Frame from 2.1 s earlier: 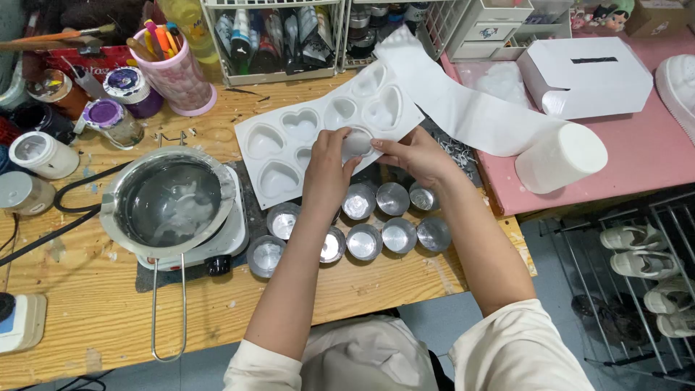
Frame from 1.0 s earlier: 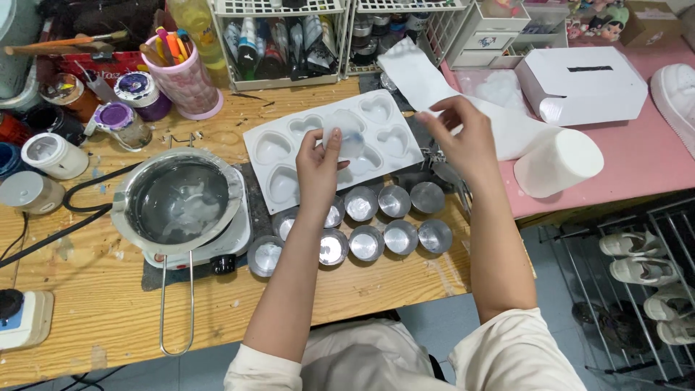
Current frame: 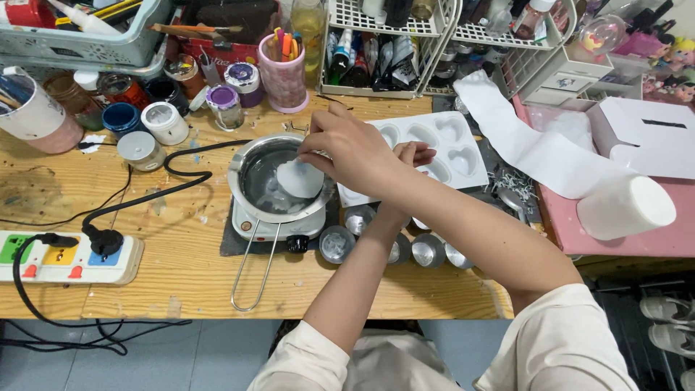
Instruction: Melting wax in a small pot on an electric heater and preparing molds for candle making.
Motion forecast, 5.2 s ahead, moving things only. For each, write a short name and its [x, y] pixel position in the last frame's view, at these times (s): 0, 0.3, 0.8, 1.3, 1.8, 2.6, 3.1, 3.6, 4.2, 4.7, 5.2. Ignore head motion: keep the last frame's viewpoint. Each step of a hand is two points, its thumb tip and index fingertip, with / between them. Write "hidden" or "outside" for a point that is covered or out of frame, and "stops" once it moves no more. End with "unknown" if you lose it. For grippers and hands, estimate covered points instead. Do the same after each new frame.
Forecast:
white silicone heart mold: [413, 155] [413, 155] [413, 158] [418, 145] [405, 144] [422, 137] [428, 132] [431, 129] [417, 136] [426, 150] [415, 148]
bluish-white wax heart: hidden hidden hidden [395, 164] [406, 155] [423, 142] [418, 141] [417, 139] [409, 145] [415, 152] hidden
left hand: [409, 145]/[423, 146] [411, 148]/[418, 146] [417, 182]/[404, 164] [426, 196]/[403, 178] [414, 153]/[404, 139] [417, 161]/[416, 124] [414, 154]/[407, 121] [433, 156]/[403, 118] [423, 148]/[401, 118] [427, 157]/[410, 124] [454, 185]/[445, 163]
right hand: [305, 163]/[309, 153] [408, 123]/[411, 116] [474, 170]/[488, 168] [494, 140]/[481, 136] [465, 152]/[444, 148] [429, 154]/[434, 146] [437, 154]/[433, 146] [437, 153]/[428, 146] [433, 153]/[424, 149] [493, 148]/[478, 144] [495, 120]/[499, 129]

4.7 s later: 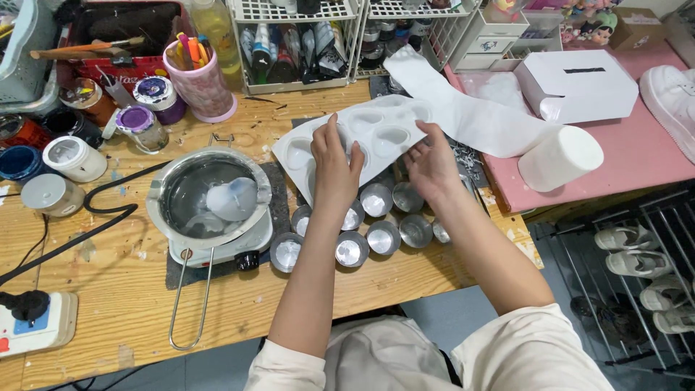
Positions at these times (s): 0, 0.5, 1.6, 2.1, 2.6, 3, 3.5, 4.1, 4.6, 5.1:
bluish-white wax heart: [344, 143] hidden [368, 181] [365, 188] [368, 177] [348, 228] [357, 253] [353, 263] [334, 231] [216, 195]
left hand: [357, 146]/[334, 115] [389, 170]/[376, 149] [379, 195]/[375, 175] [368, 194]/[372, 184] [392, 182]/[379, 166] [331, 206]/[364, 199] [343, 252]/[318, 218] [344, 259]/[345, 251] [289, 287]/[291, 271] [183, 206]/[175, 202]
right hand: [421, 125]/[409, 122] [422, 95]/[429, 103] [434, 158]/[445, 155] [409, 189]/[409, 186] [418, 208]/[419, 192] [359, 273]/[368, 237] [356, 261]/[356, 245] [360, 269]/[356, 258] [347, 231]/[343, 216] [213, 183]/[217, 176]

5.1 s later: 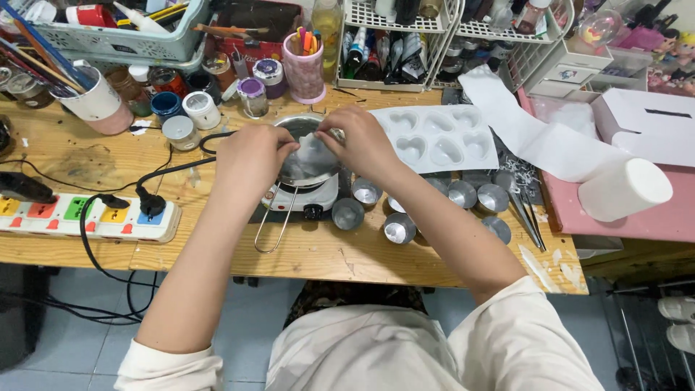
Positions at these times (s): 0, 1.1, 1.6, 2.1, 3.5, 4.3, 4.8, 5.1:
metal spoon: [513, 193] [513, 193] [513, 193] [513, 193] [521, 206] [466, 152] [339, 151] [349, 146]
left hand: [295, 148]/[289, 144] [381, 282]/[383, 275] [321, 259]/[314, 245] [361, 254]/[357, 247] [272, 267]/[258, 241] [281, 253]/[259, 226] [289, 250]/[266, 228] [296, 252]/[271, 229]
right hand: [320, 135]/[324, 132] [405, 157]/[410, 154] [327, 144]/[322, 137] [402, 178]/[399, 170] [546, 227]/[553, 227] [519, 152]/[498, 153] [340, 152]/[344, 149] [357, 131]/[354, 137]

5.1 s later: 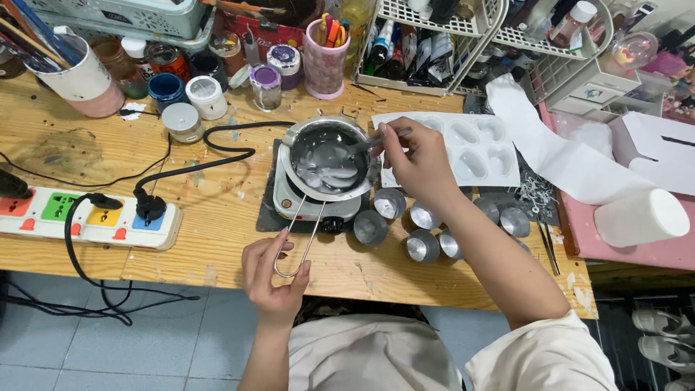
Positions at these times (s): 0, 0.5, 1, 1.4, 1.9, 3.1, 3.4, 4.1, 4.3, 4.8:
metal spoon: [366, 143] [385, 132] [368, 154] [368, 148] [368, 145] [365, 166] [365, 155] [370, 152] [366, 147] [365, 149]
left hand: [308, 257]/[284, 232] [310, 257]/[288, 231] [312, 256]/[289, 230] [296, 241]/[273, 215] [269, 213]/[265, 198] [269, 213]/[271, 222] stops
right hand: [383, 131]/[378, 136] [425, 120]/[412, 127] [382, 146]/[377, 150] [397, 128]/[384, 144] [396, 146]/[392, 146] [385, 160]/[383, 161] [392, 133]/[380, 148] [383, 144]/[376, 148] [391, 136]/[382, 142] [392, 152]/[388, 153]

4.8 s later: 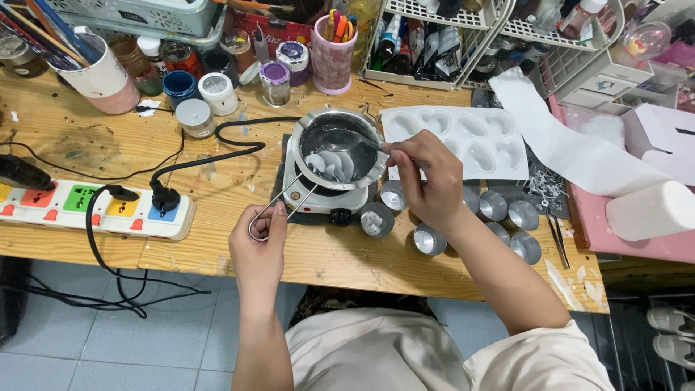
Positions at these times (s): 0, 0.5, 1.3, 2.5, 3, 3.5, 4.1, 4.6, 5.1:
metal spoon: [371, 143] [371, 149] [391, 127] [366, 171] [373, 145] [391, 128] [374, 146] [371, 149] [376, 139]
right hand: [399, 146]/[394, 147] [382, 158]/[384, 158] [427, 124]/[416, 126] [383, 190]/[383, 184] [392, 127]/[386, 136] [427, 119]/[417, 124] [389, 132]/[381, 141] [397, 153]/[396, 154] [395, 146]/[393, 145]

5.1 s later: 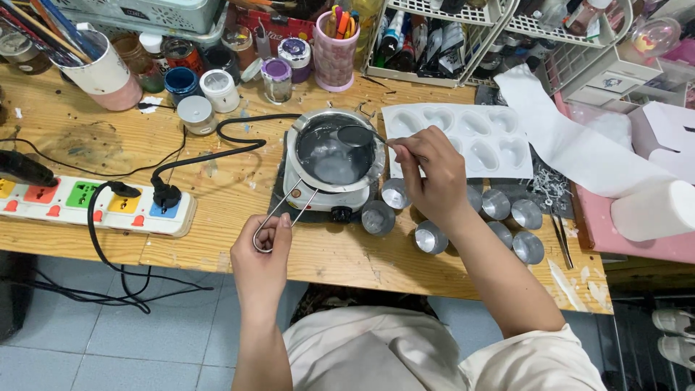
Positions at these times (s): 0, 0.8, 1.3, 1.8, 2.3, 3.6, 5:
metal spoon: [377, 138] [369, 135] [367, 160] [349, 159] [359, 154] [370, 152] [354, 168]
right hand: [396, 145]/[395, 144] [391, 129]/[382, 131] [378, 165]/[382, 165] [358, 174]/[359, 168] [368, 169]/[371, 160] [388, 152]/[389, 153] [364, 165]/[370, 161]

